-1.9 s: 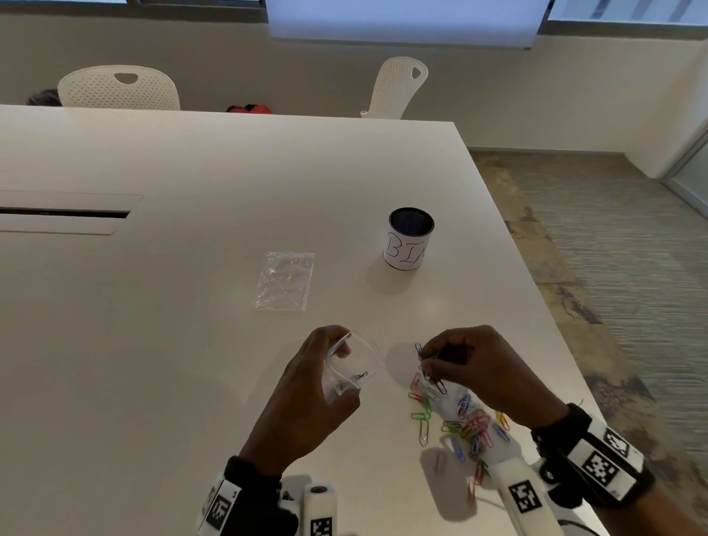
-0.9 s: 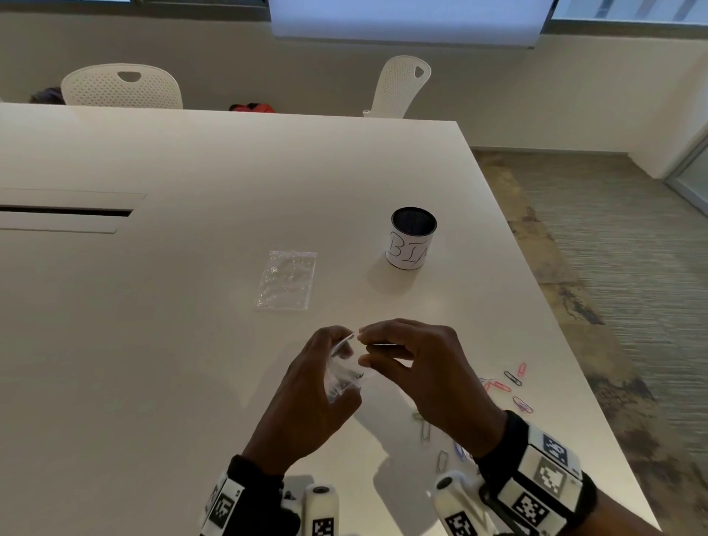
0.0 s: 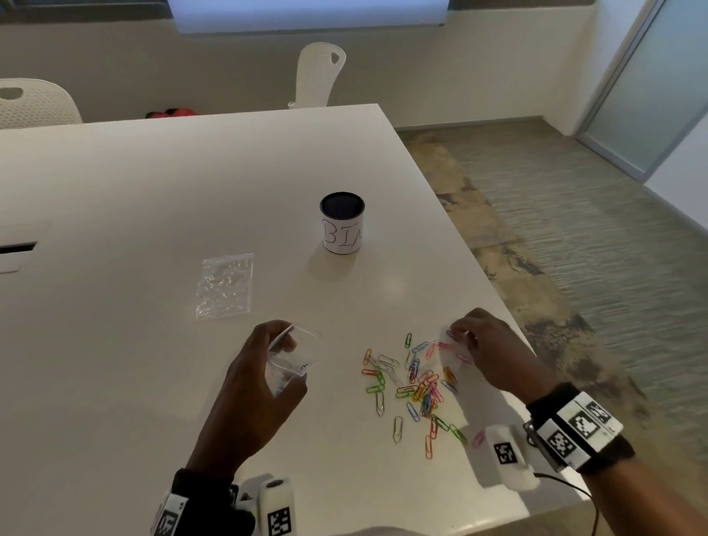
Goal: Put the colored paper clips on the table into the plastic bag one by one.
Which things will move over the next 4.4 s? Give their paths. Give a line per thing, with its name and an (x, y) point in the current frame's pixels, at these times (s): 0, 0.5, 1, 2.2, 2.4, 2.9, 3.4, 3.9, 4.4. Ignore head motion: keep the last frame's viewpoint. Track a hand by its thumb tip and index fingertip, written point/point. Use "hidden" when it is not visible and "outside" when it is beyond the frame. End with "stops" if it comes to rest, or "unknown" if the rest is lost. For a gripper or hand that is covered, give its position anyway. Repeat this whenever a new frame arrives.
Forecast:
clear zip plastic bag: (291, 358) (288, 361) (287, 362) (292, 359) (289, 363) (295, 360) (305, 357) stops
bunch of colored paper clips: (420, 387) (420, 387) (416, 385) (380, 389) (380, 389) (380, 389) (393, 377) (383, 370) (399, 385)
left hand: (303, 378)/(292, 337) (301, 379)/(289, 339) (300, 381)/(288, 341) (303, 376)/(294, 333) (302, 375)/(291, 332) (318, 372)/(298, 328) (313, 378)/(305, 336) stops
right hand: (466, 336)/(452, 334) (458, 452)/(468, 378) (417, 384)/(424, 353) (297, 341)/(290, 335) (295, 343)/(282, 339) (303, 341)/(294, 329) (390, 383)/(388, 325) (372, 377)/(366, 352) (381, 353)/(378, 348)

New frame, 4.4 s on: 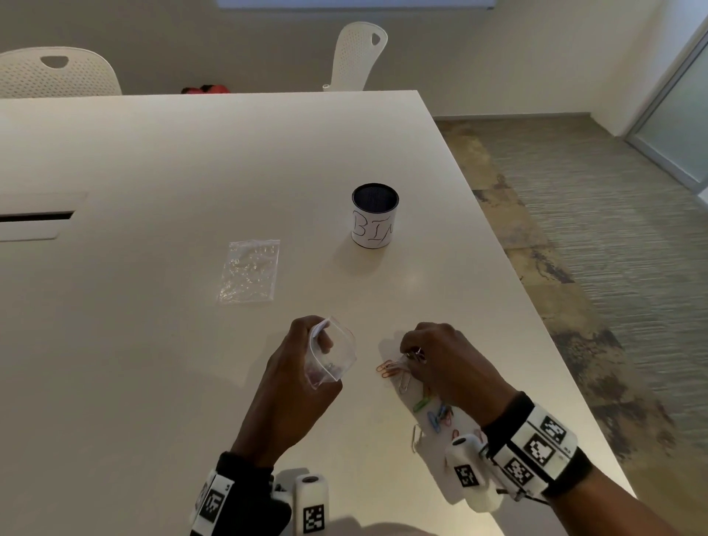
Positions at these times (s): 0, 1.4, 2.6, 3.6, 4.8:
clear zip plastic bag: (330, 354) (328, 354) (309, 353) (311, 350) (317, 351)
bunch of colored paper clips: (420, 392) (420, 392) (420, 392) (405, 370) (391, 370)
left hand: (335, 379)/(331, 331) (338, 378)/(328, 329) (322, 375)/(311, 326) (322, 376)/(312, 325) (329, 374)/(318, 326)
right hand: (404, 357)/(401, 351) (366, 327)/(361, 321) (443, 475)/(457, 388) (400, 392)/(416, 355) (411, 333)/(407, 322)

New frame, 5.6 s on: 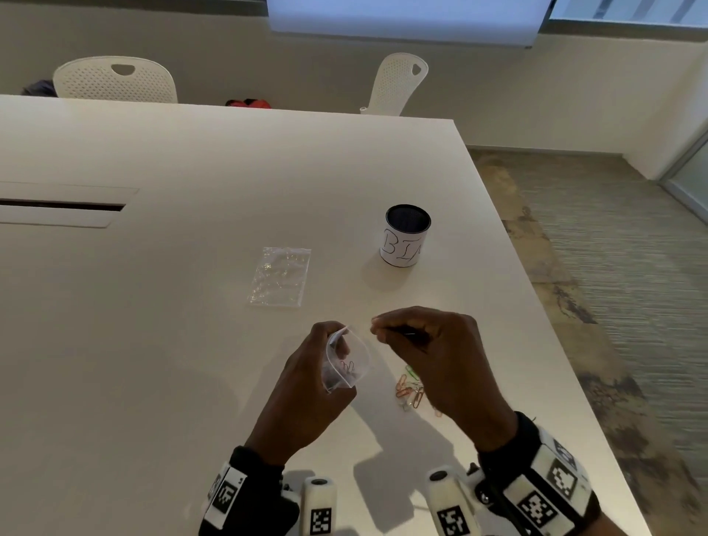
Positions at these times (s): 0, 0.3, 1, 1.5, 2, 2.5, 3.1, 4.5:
right hand: (383, 335)/(377, 325) (424, 380)/(427, 343) (419, 391)/(414, 384) (435, 376)/(431, 371) (379, 355)/(375, 343) (358, 341)/(347, 338) (436, 427)/(440, 375) (413, 378)/(408, 380)

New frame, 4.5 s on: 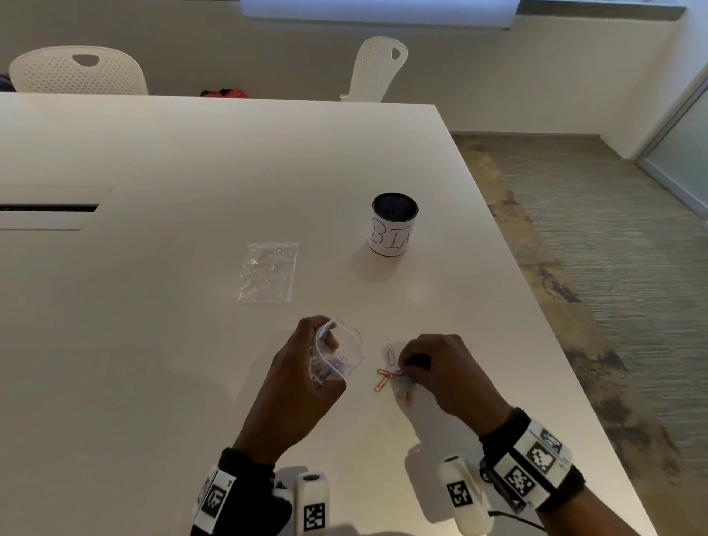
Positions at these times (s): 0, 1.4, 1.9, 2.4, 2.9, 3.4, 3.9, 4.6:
bunch of colored paper clips: (396, 374) (330, 362) (332, 363) (331, 368) (333, 370) (333, 371) (331, 368) (324, 365)
right hand: (407, 367)/(402, 369) (399, 395)/(388, 332) (404, 390)/(390, 380) (410, 366)/(410, 371) (370, 338)/(374, 326) (349, 336)/(341, 332) (425, 393)/(425, 361) (382, 365)/(377, 367)

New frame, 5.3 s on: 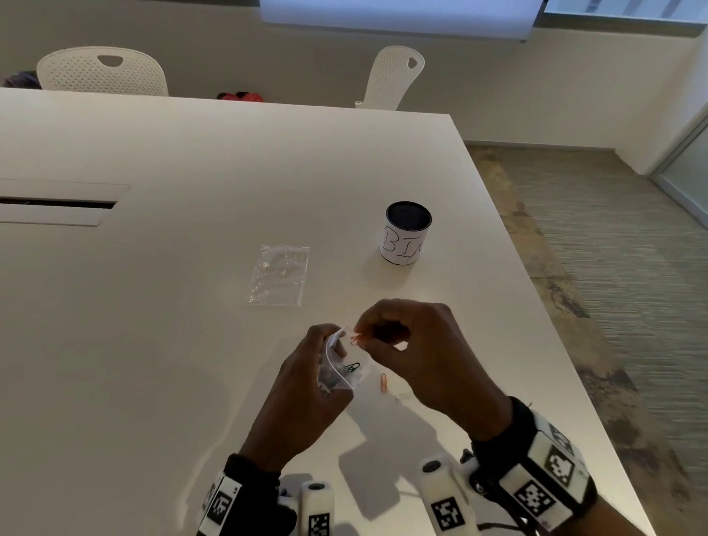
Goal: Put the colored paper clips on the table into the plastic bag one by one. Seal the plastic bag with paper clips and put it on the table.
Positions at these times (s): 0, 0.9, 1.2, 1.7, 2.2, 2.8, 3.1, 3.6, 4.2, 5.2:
clear zip plastic bag: (343, 362) (336, 361) (336, 362) (342, 364) (343, 362) (338, 362) (340, 363) (341, 365) (340, 364) (319, 379)
bunch of colored paper clips: (336, 376) (329, 377) (328, 378) (334, 378) (333, 378) (328, 378) (332, 378) (331, 380) (330, 379) (318, 396)
orange paper clip: (384, 382) (384, 382) (384, 382) (384, 382) (386, 369) (388, 353) hidden hidden hidden hidden
white paper clip: (406, 395) (406, 395) (406, 395) (406, 395) (406, 395) (406, 395) (402, 387) (396, 375) (390, 364) hidden
left hand: (348, 386)/(346, 340) (343, 387)/(340, 339) (340, 388)/(341, 339) (348, 387)/(345, 340) (345, 388)/(344, 338) (344, 388)/(341, 341) (348, 387)/(343, 341) (340, 392)/(343, 344) (343, 388)/(342, 343) (301, 339)/(314, 324)
right hand: (361, 346)/(357, 338) (371, 334)/(371, 335) (383, 345)/(381, 346) (358, 339)/(353, 334) (380, 372)/(374, 366) (391, 344)/(390, 343) (367, 346)/(359, 341) (407, 395)/(398, 399) (396, 373)/(395, 374) (342, 369)/(341, 366)

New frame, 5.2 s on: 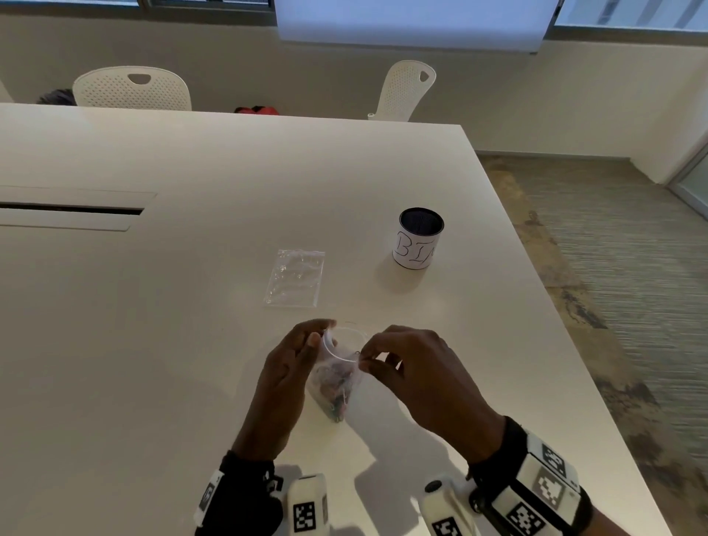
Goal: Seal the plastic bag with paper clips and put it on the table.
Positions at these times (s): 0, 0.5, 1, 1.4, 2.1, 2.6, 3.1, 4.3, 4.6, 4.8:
clear zip plastic bag: (336, 374) (356, 351) (383, 388) (387, 385) (387, 380) (386, 382) (383, 379) (379, 369) (377, 344) (364, 349)
bunch of colored paper clips: (335, 389) (356, 360) (382, 407) (387, 403) (387, 397) (385, 396) (384, 392) (380, 381) (379, 350) (366, 368)
left hand: (319, 335)/(331, 322) (318, 331)/(323, 334) (356, 362)/(354, 357) (357, 350)/(358, 353) (369, 354)/(370, 354) (379, 355)/(381, 350) (378, 353)/(383, 349) (364, 347)/(366, 338) (351, 336)/(355, 327) (342, 314)/(342, 312)
right hand: (358, 364)/(358, 361) (400, 346)/(395, 344) (421, 353)/(422, 350) (423, 348)/(426, 356) (411, 352)/(417, 358) (401, 354)/(404, 356) (393, 350)/(394, 351) (406, 347)/(412, 348) (406, 335)/(403, 330) (396, 314)/(391, 311)

